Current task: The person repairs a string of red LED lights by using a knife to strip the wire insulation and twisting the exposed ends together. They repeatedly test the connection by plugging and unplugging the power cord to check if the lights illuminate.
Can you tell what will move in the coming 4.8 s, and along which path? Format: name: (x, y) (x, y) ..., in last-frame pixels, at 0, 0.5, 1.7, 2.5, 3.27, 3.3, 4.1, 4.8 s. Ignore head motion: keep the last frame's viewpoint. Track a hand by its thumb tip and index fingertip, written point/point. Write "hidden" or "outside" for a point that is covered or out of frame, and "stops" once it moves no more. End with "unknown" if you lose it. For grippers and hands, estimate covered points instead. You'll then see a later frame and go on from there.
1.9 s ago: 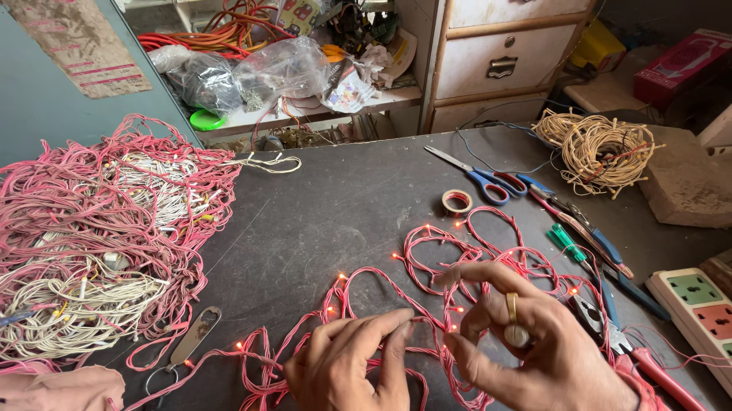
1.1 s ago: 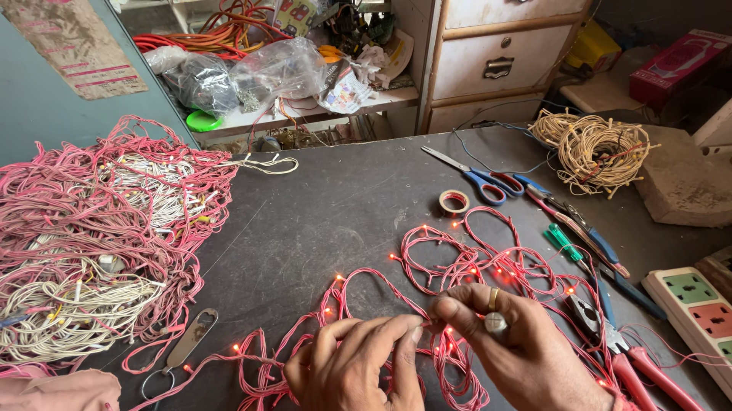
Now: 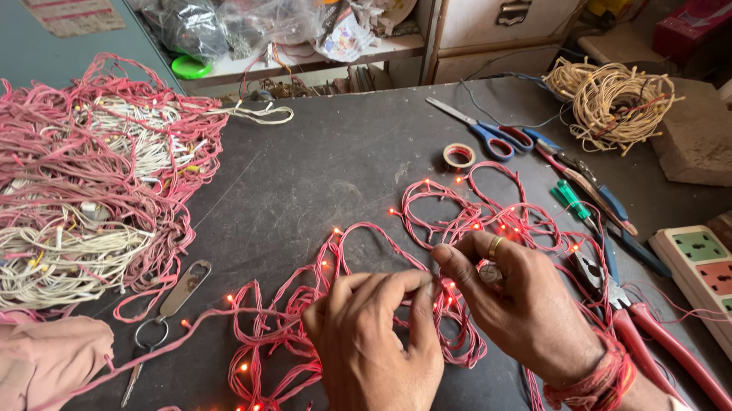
red LED light string: (432, 274) (417, 262) (424, 262) (445, 275) (445, 278) (445, 277) (447, 276) (412, 275)
left hand: (427, 289)/(421, 276) (413, 280)/(402, 261) (405, 274)/(402, 270) (426, 279)/(436, 278) (431, 279)/(438, 280) (431, 279)/(439, 280) (433, 281)/(438, 283) (392, 263)/(389, 269)
right hand: (449, 263)/(451, 271) (433, 293)/(423, 277) (444, 284)/(435, 262) (634, 181)/(615, 195) (621, 190)/(602, 203) (621, 189)/(602, 203) (620, 190)/(601, 202) (438, 285)/(428, 272)

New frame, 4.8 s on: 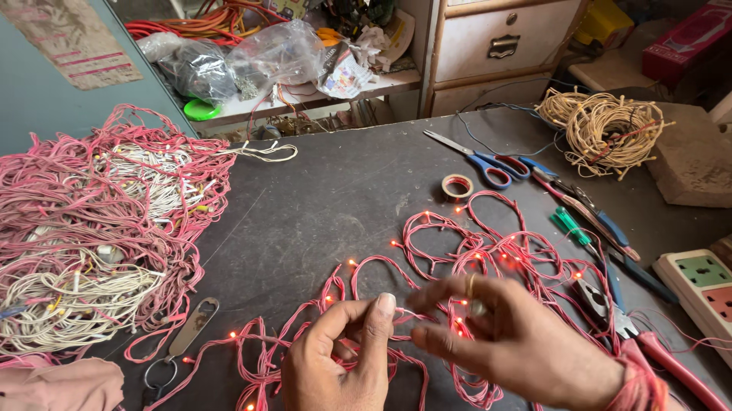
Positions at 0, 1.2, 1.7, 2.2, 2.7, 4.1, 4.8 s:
red LED light string: (409, 312) (413, 303) (413, 304) (410, 313) (410, 314) (432, 320) (431, 320)
left hand: (389, 300)/(387, 306) (403, 320)/(402, 309) (405, 314)/(403, 308) (397, 302)/(389, 320) (396, 303)/(401, 315) (417, 309)/(423, 326) (415, 311)/(418, 328)
right hand: (435, 321)/(425, 308) (434, 303)/(425, 309) (434, 299)/(430, 303) (428, 321)/(416, 315) (421, 329)/(415, 322) (598, 229)/(583, 244) (598, 234)/(575, 253)

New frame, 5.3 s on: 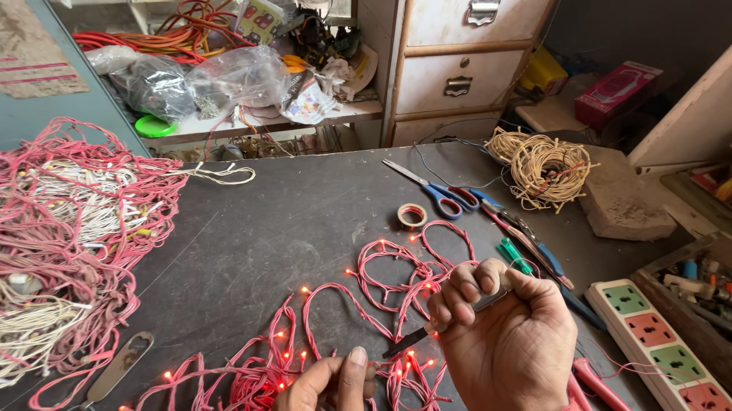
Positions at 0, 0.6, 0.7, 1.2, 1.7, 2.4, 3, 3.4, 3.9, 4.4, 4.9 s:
red LED light string: (383, 358) (386, 359) (385, 360) (381, 354) (361, 363) (387, 360) (399, 368) (392, 367) (402, 358) stops
clear-handled tester screwdriver: (444, 320) (445, 315) (444, 316) (446, 309) (421, 319) (462, 316) (463, 324) (457, 320) (444, 323) (441, 315) (441, 315)
left hand: (360, 347)/(359, 364) (367, 345)/(365, 365) (367, 344)/(364, 365) (366, 344)/(366, 366) (339, 350)/(335, 367) (362, 362)/(360, 364) (385, 371)/(385, 375) (375, 368)/(367, 371) (377, 355)/(377, 359) (358, 359)/(361, 361) (334, 361)/(334, 365)
right hand: (515, 275)/(495, 291) (510, 265)/(489, 285) (509, 265)/(488, 284) (509, 262)/(492, 279) (488, 270)/(472, 287) (521, 268)/(510, 289) (536, 274)/(519, 292) (526, 266)/(501, 285) (509, 273)/(481, 286) (641, 296)/(655, 304) (707, 386)/(717, 384)

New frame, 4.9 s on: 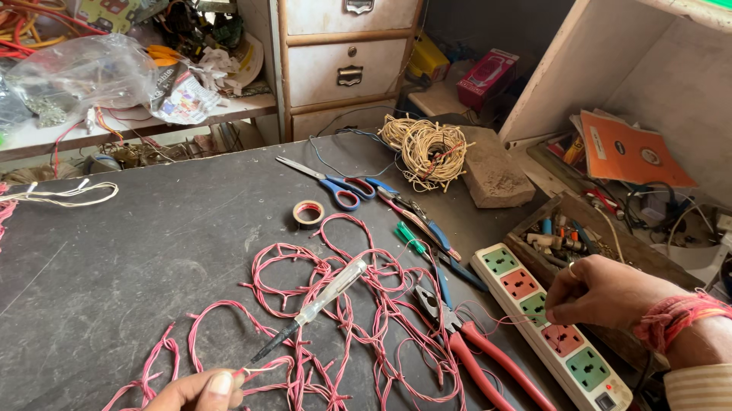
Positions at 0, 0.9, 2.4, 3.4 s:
right hand: (546, 317)/(554, 313) (538, 322)/(545, 318) (551, 323)/(559, 325) (554, 328)/(562, 330)

